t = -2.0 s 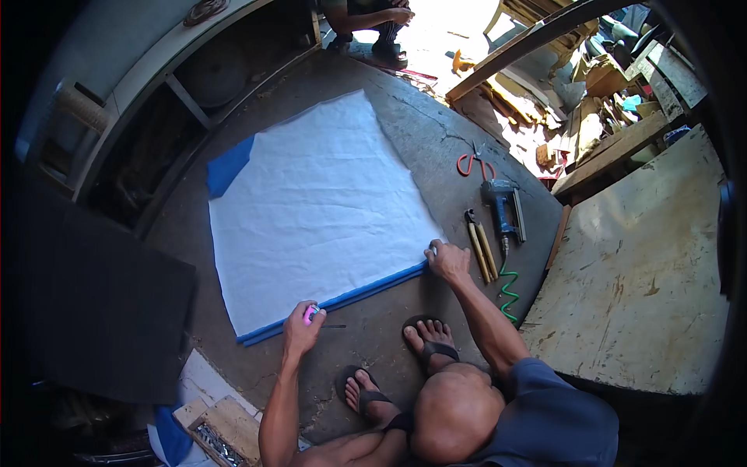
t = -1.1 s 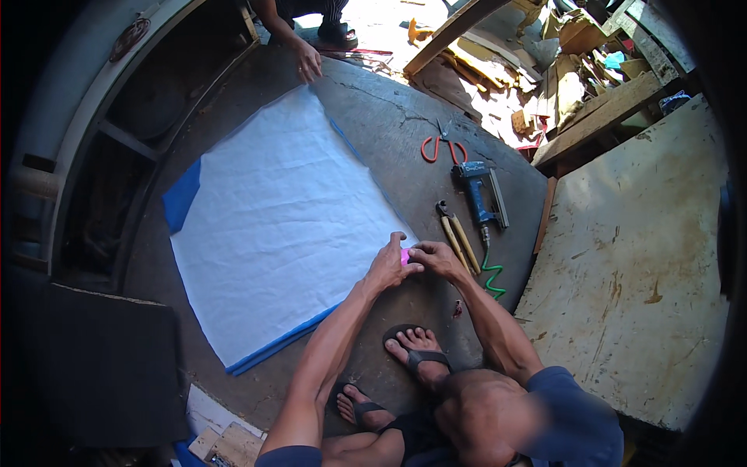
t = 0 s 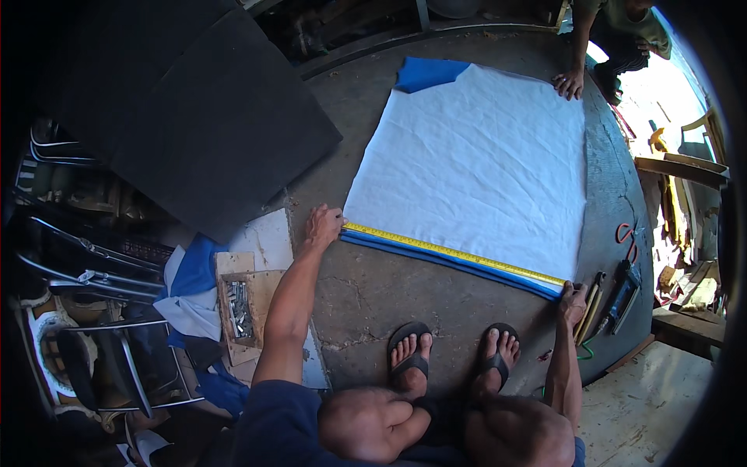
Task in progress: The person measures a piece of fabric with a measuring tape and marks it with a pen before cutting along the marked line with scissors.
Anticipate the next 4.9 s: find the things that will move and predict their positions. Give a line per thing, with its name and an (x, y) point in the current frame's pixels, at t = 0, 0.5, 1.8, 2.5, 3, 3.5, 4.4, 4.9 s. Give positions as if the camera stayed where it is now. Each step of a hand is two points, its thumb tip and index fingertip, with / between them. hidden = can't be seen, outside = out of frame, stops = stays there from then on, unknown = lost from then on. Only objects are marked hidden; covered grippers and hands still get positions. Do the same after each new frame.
tape measure with yellow blade: (449, 252) (453, 252) (452, 250) (455, 237) (465, 221) (515, 205) (468, 176) (483, 234)
left hand: (345, 220)/(338, 216) (338, 219)/(332, 215) (340, 215)/(334, 211) (337, 221)/(331, 218) (333, 235)/(330, 235) (395, 220)/(392, 224) (321, 232)/(317, 234) (331, 214)/(329, 216)
right hand: (569, 280)/(575, 286) (565, 278)/(571, 283) (566, 283)/(568, 290) (556, 286)/(559, 290) (598, 255)/(600, 253) unknown

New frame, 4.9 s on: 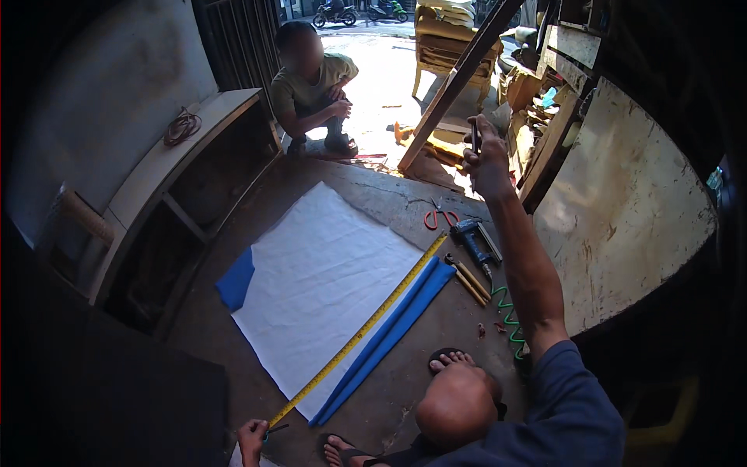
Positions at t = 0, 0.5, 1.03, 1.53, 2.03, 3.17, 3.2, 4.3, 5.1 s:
tape measure with yellow blade: (356, 336) (345, 338) (359, 342) (374, 348) (375, 346) (358, 356) stops
purple pen: (475, 137) (402, 282) (427, 298) (435, 301) (406, 316) (324, 389) (325, 389) (318, 392) (316, 388)
left hand: (264, 422)/(265, 425) (280, 420)/(280, 423) (284, 419)/(283, 422) (294, 415)/(291, 419) (301, 407)/(297, 410) (302, 405)/(299, 407) stops
right hand: (482, 118)/(470, 122) (391, 289)/(399, 285) (416, 304)/(426, 299) (425, 304)/(435, 297) (387, 311)/(388, 324) (316, 396)/(314, 394) stops

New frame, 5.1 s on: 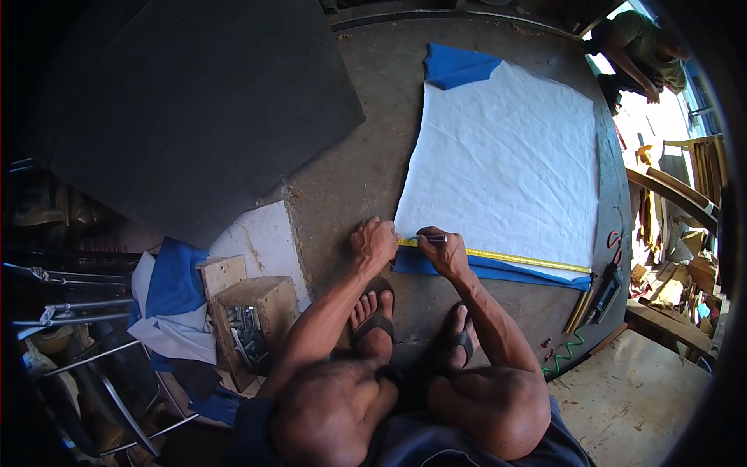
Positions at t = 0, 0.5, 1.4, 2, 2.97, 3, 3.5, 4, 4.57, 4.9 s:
tape measure with yellow blade: (488, 255) (487, 255) (491, 255) (494, 256) (535, 139) (530, 131) (502, 92) (500, 86) stops
purple pen: (432, 238) (446, 221) (433, 231) (438, 233) (496, 246) (492, 243) (491, 244) (494, 247) (501, 230) (505, 230)
left hand: (397, 235)/(389, 231) (394, 233)/(388, 230) (392, 230)/(388, 227) (397, 234)/(393, 231) (446, 97)/(437, 94) (442, 92)/(434, 90) (403, 51)/(395, 49) (399, 51)/(392, 49) (405, 54)/(400, 50) (411, 58)/(405, 55)
right hand: (421, 238)/(422, 236) (423, 227)/(422, 232) (418, 237)/(421, 235) (423, 237)/(425, 235) (491, 246)/(494, 227) (491, 247)/(493, 227) (488, 249)/(489, 227) (492, 252)/(491, 231) (500, 228)/(501, 215) (503, 228)/(503, 216)

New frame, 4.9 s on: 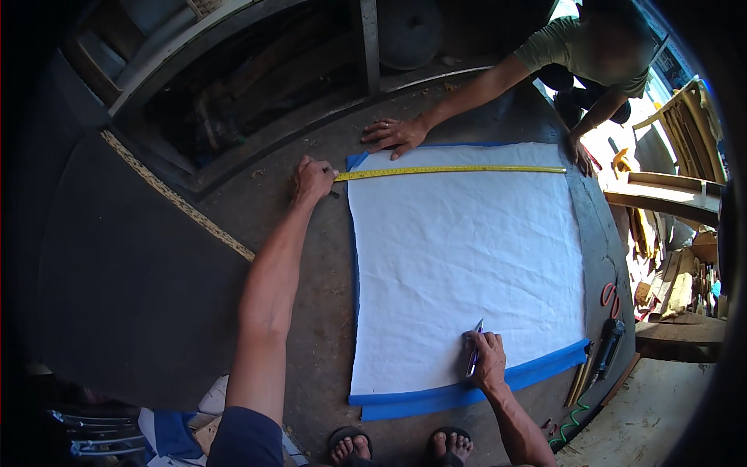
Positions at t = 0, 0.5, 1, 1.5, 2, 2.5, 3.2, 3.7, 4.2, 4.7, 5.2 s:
tape measure with yellow blade: (444, 169) (436, 170) (443, 169) (440, 169) (441, 171) (437, 170) (459, 212) (399, 339) (430, 307) (407, 360) (365, 324)
purple pen: (475, 349) (451, 282) (391, 145) (383, 150) (385, 152) (380, 154) (450, 390) (409, 395) (470, 395) (415, 457) (395, 434)
left hand: (337, 174)/(330, 171) (328, 174)/(323, 170) (342, 174)/(338, 170) (341, 175)/(337, 173) (341, 175)/(336, 175) (337, 176)/(333, 175) (360, 248)/(353, 249) (384, 423)/(386, 427) (399, 393)/(407, 381) (413, 328)/(417, 330) (363, 265)/(364, 267)
right hand: (473, 347)/(471, 336) (425, 271)/(422, 270) (360, 158)/(371, 156) (358, 162)/(371, 163) (358, 162)/(371, 162) (354, 163)/(365, 163) (434, 392)/(431, 390) (386, 390)/(382, 393) (452, 405)/(450, 405) (404, 456)/(406, 445) (385, 432)/(386, 432)

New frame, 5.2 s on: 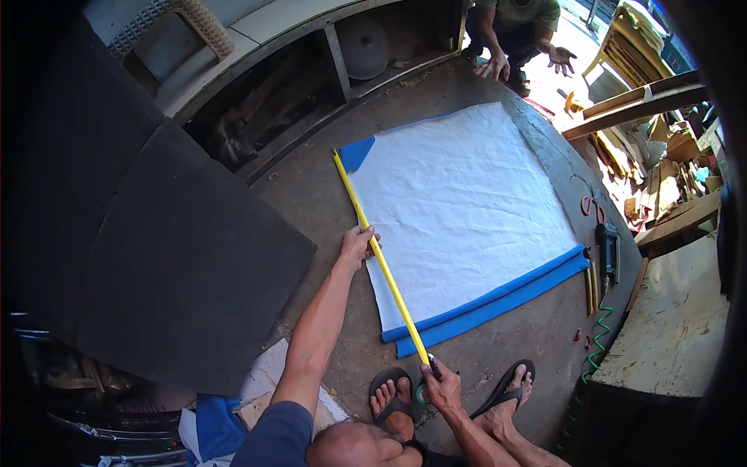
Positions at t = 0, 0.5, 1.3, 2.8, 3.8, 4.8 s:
tape measure with yellow blade: (384, 269) (410, 292) (402, 282) (381, 262) (374, 257) (388, 287)
purple pen: (435, 369) (449, 414) (440, 404) (402, 363) (400, 364) (415, 427)
left hand: (372, 226)/(373, 230) (409, 265)/(409, 273) (397, 254)/(396, 260) (392, 351)/(398, 349) (391, 305)/(375, 256) (394, 305)/(379, 256)
right hand: (425, 367)/(427, 370) (440, 412)/(445, 403) (434, 402)/(440, 392) (411, 372)/(409, 350) (407, 372)/(405, 349) (430, 427)/(430, 426)

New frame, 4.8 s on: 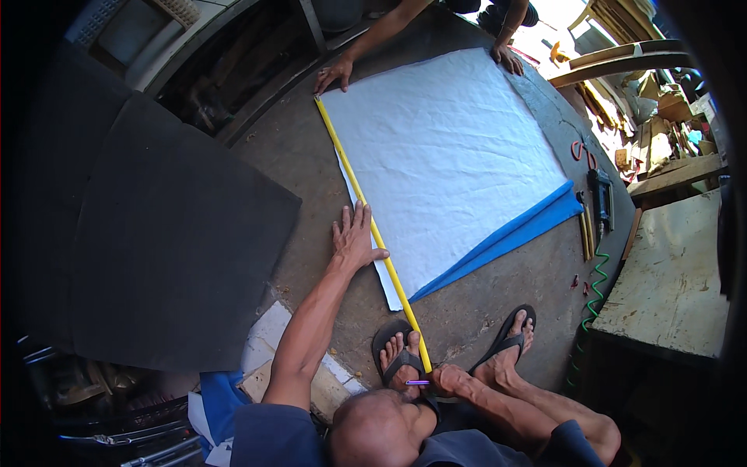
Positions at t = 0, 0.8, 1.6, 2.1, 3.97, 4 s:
tape measure with yellow blade: (377, 237) (370, 220) (365, 204) (368, 205) (367, 215) (369, 214)
purple pen: (418, 382) (385, 172) (338, 106) (348, 133) (382, 242) (380, 230)
left hand: (385, 255)/(365, 206) (366, 212)/(344, 167) (361, 199)/(341, 153) (362, 198)/(342, 154) (363, 214)/(349, 171) (364, 213)/(350, 169)
right hand: (433, 381)/(433, 380) (363, 171)/(369, 174) (330, 107)/(332, 105) (341, 136)/(344, 132) (382, 250)/(387, 248) (377, 234)/(382, 233)

